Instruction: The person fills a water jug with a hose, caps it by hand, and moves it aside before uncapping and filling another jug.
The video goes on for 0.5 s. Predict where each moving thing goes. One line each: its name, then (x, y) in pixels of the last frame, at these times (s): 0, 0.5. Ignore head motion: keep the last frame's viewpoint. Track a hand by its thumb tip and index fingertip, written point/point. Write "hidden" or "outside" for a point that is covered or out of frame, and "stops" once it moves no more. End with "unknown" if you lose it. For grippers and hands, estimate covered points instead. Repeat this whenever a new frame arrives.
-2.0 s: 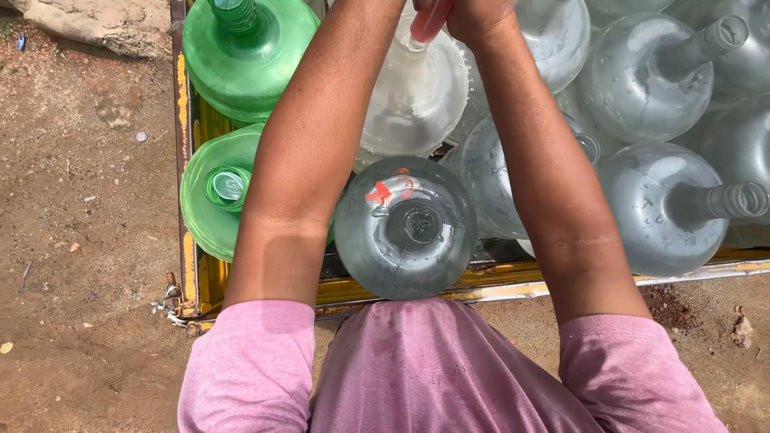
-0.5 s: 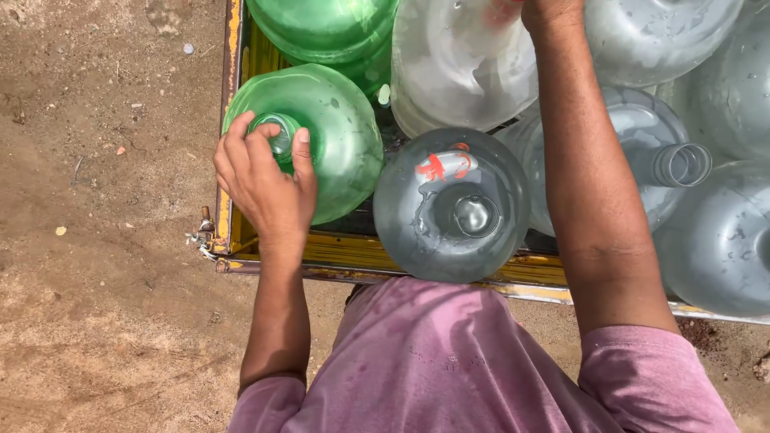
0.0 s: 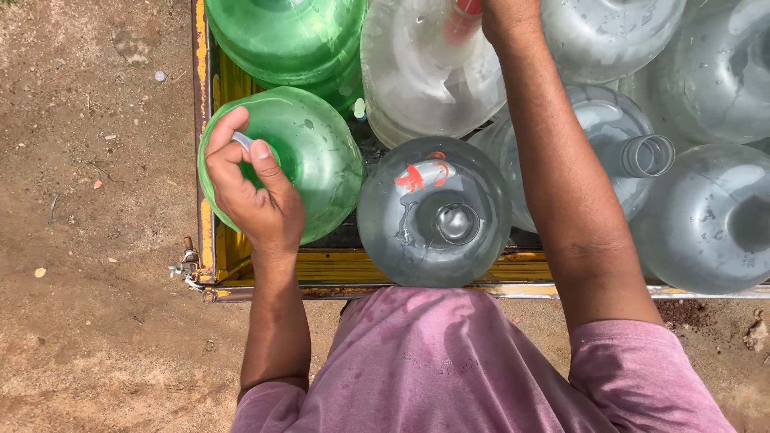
small translucent plastic jug cap: (247, 144) (262, 138)
left hand: (260, 139)/(253, 149) (239, 127)/(239, 119)

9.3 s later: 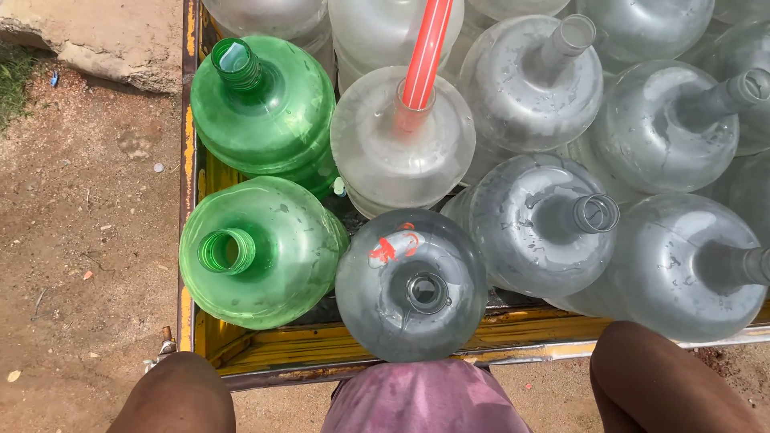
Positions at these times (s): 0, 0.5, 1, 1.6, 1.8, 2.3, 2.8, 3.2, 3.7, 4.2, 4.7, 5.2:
red hose with white stripes: (427, 54) (427, 54) (427, 54) (427, 54) (427, 54) (410, 139) (272, 233) (280, 216) (276, 166) (245, 219) (249, 215) (267, 213)
small translucent plastic jug cap: hidden hidden outside (408, 229) hidden hidden hidden (311, 144) (284, 367) (287, 412) (231, 326) (283, 266)

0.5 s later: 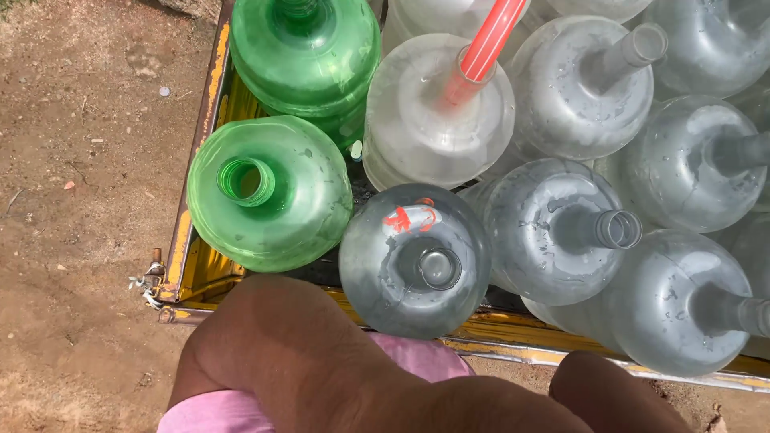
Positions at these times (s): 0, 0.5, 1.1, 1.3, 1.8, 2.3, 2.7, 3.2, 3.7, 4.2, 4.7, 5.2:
red hose with white stripes: (491, 42) (491, 42) (491, 42) (491, 42) (444, 140) (321, 186) (319, 177) (336, 127) (290, 169) (297, 166) (315, 169) (328, 173)
small translucent plastic jug cap: hidden outside (423, 224) hidden hidden hidden (339, 126) (260, 338) (246, 390) (209, 288) (285, 236) (494, 324)

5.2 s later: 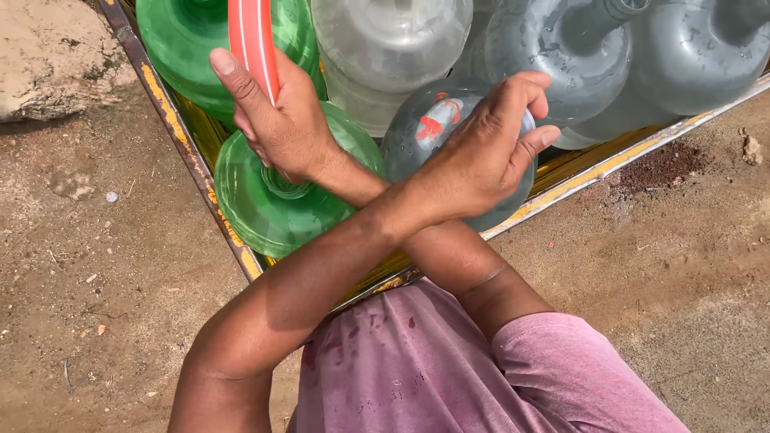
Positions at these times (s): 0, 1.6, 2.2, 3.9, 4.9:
red hose with white stripes: (254, 60) (287, 104) (282, 100) (301, 88) (310, 107)
small translucent plastic jug cap: (525, 124) (499, 169) stops
left hand: (545, 138)/(532, 106) (293, 160)/(281, 164) (301, 158)/(294, 160) (307, 162)/(308, 123) (334, 164)/(311, 133)
right hand: (217, 58)/(228, 81) outside/(270, 17) outside/(258, 12) unknown

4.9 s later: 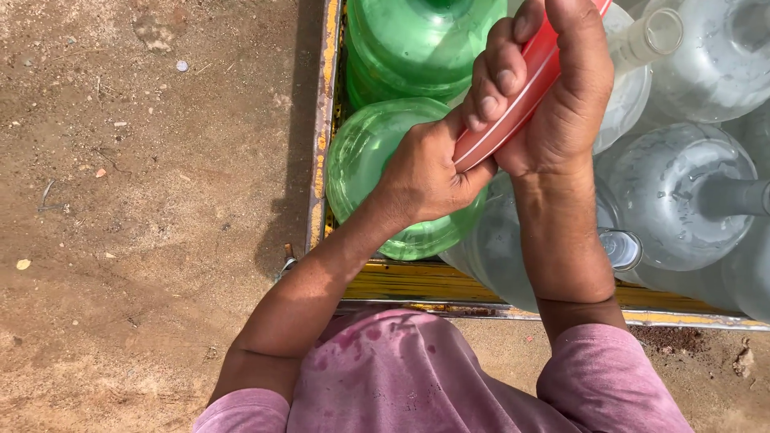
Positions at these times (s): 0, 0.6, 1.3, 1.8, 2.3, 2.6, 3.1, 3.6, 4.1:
left hand: (492, 157)/(489, 117) (496, 163)/(491, 114) (497, 163)/(493, 113) (499, 171)/(497, 120) stops
right hand: (570, 4)/(529, 56) (598, 1)/(526, 60) (608, 5)/(535, 66) (613, 13)/(540, 73) (613, 13)/(541, 73) (611, 7)/(540, 66) (602, 6)/(542, 63) (599, 5)/(541, 63) outside/(538, 53)

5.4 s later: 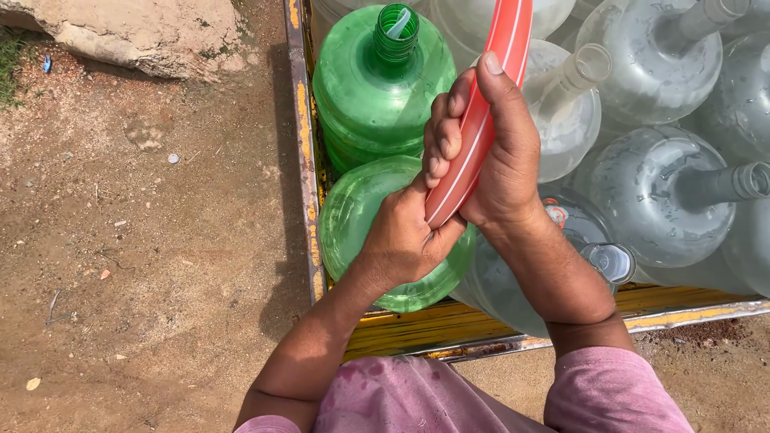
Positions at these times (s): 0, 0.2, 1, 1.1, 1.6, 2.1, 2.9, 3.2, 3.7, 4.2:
red hose with white stripes: (479, 120) (479, 119) (588, 125) (582, 122) (523, 110) (474, 146) (483, 138) (488, 136) stops
left hand: (464, 218)/(457, 172) (464, 217)/(458, 173) (475, 231)/(461, 216) (475, 230)/(462, 217) (467, 220)/(459, 201) (473, 229)/(464, 185) (464, 225)/(463, 188) stops
right hand: (500, 59)/(461, 105) (502, 59)/(461, 104) (680, 23)/outside (687, 17)/outside (598, 19)/outside (520, 51)/(468, 103) (521, 58)/(476, 102) (522, 60)/(478, 104) stops

